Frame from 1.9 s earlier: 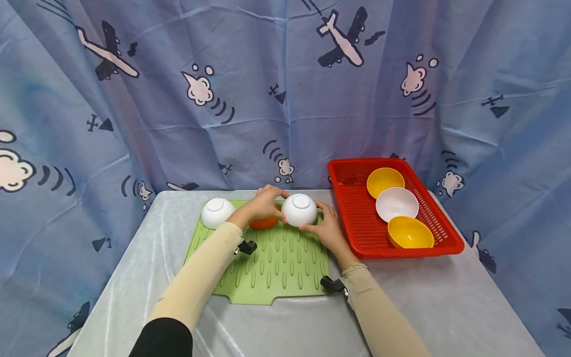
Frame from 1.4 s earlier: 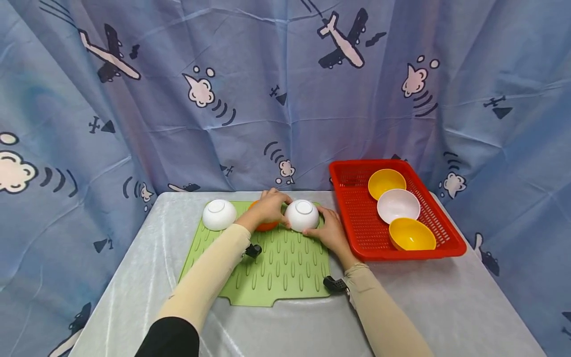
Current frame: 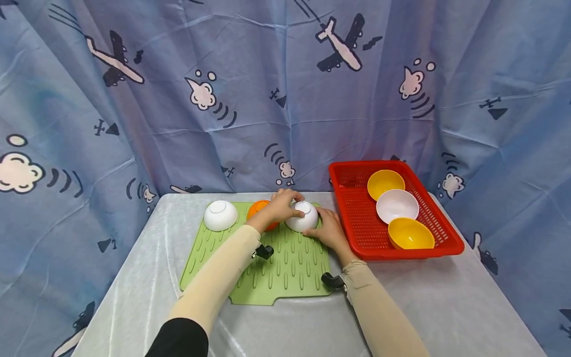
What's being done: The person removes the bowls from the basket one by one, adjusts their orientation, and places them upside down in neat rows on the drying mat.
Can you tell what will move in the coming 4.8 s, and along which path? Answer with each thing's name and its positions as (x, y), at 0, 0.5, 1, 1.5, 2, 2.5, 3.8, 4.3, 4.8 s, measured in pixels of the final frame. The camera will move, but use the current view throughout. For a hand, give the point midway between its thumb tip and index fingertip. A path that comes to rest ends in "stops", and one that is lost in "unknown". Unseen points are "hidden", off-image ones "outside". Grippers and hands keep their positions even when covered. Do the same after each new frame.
yellow bowl: (411, 235) (411, 235) (410, 235) (409, 235) (407, 234) (403, 233) (391, 214) (365, 216) (322, 229)
left hand: (314, 207) (314, 209) (314, 209) (314, 209) (314, 208) (314, 208) (316, 209) (308, 216) (302, 236)
right hand: (319, 219) (315, 226) (366, 235) (413, 232) (416, 233) (410, 233) (397, 212) (373, 215) (331, 228)

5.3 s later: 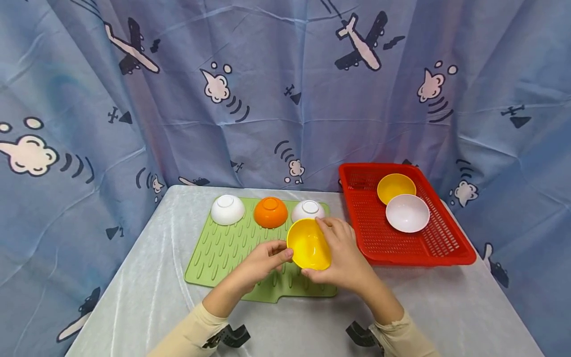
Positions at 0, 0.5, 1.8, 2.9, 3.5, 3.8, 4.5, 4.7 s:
yellow bowl: (309, 245) (305, 247) (298, 238) (231, 239) (219, 242) (219, 244) stops
left hand: (306, 250) (304, 249) (293, 239) (228, 239) (218, 240) (217, 242) (218, 236) (223, 234)
right hand: (319, 244) (324, 239) (321, 239) (251, 239) (239, 242) (236, 243) stops

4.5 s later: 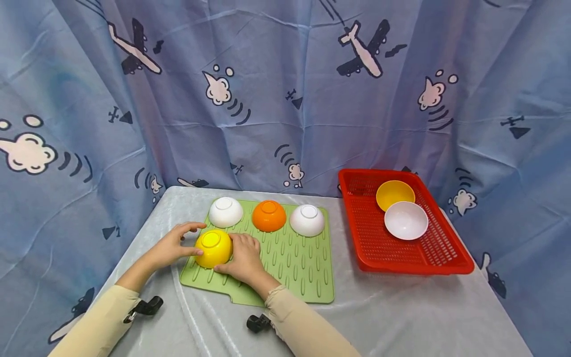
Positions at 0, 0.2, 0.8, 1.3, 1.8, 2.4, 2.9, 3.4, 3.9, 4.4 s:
white bowl: (406, 220) (406, 220) (406, 220) (406, 220) (406, 220) (406, 222) (403, 221) (398, 211) (394, 197) (349, 224)
left hand: (216, 238) (221, 237) (223, 237) (224, 239) (223, 240) (225, 239) (225, 240) (224, 239) (226, 237) (242, 227)
right hand: (232, 250) (232, 249) (235, 252) (299, 229) (385, 214) (411, 215) (414, 221) (410, 213) (404, 199) (360, 225)

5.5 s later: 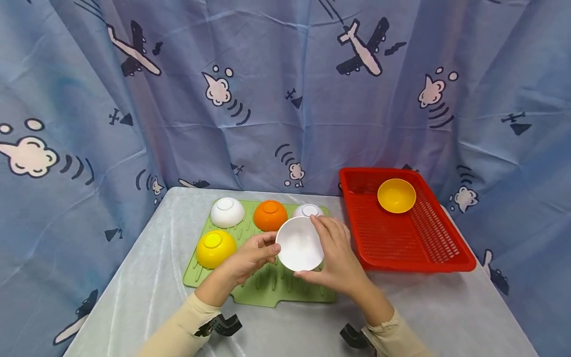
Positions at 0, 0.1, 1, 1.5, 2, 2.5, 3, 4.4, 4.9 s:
white bowl: (299, 244) (299, 244) (297, 241) (293, 239) (277, 243) (266, 243) (264, 250) stops
left hand: (296, 241) (295, 240) (297, 248) (289, 238) (275, 242) (266, 241) (264, 249) (277, 243) (278, 243)
right hand: (312, 245) (311, 245) (317, 240) (313, 240) (296, 245) (285, 246) (283, 252) (290, 247) (378, 193)

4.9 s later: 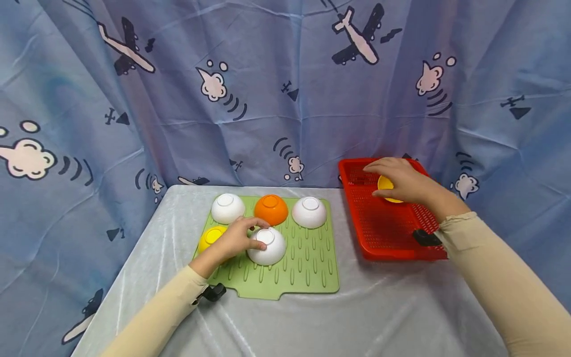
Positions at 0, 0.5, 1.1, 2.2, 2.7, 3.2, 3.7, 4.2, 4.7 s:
yellow bowl: (392, 187) (396, 185) (392, 186) (395, 169) (379, 188) (343, 220) (320, 236) (312, 241) (310, 243)
left hand: (278, 237) (279, 237) (278, 237) (278, 238) (277, 236) (277, 235) (288, 238) (300, 247) (304, 250)
right hand: (378, 184) (407, 179) (405, 186) (406, 170) (389, 189) (355, 220) (333, 236) (324, 241) (322, 244)

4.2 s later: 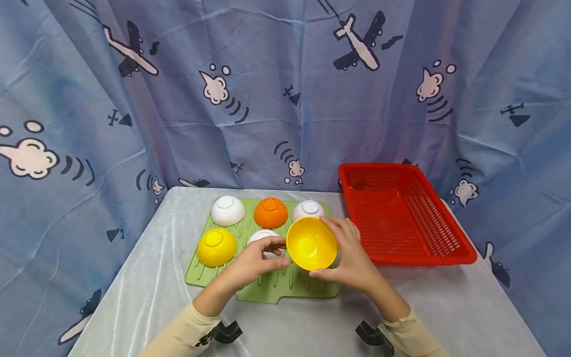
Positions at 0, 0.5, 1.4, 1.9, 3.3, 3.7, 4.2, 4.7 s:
yellow bowl: (311, 244) (308, 246) (298, 240) (300, 247) (298, 244) (299, 244) (302, 244) (310, 243)

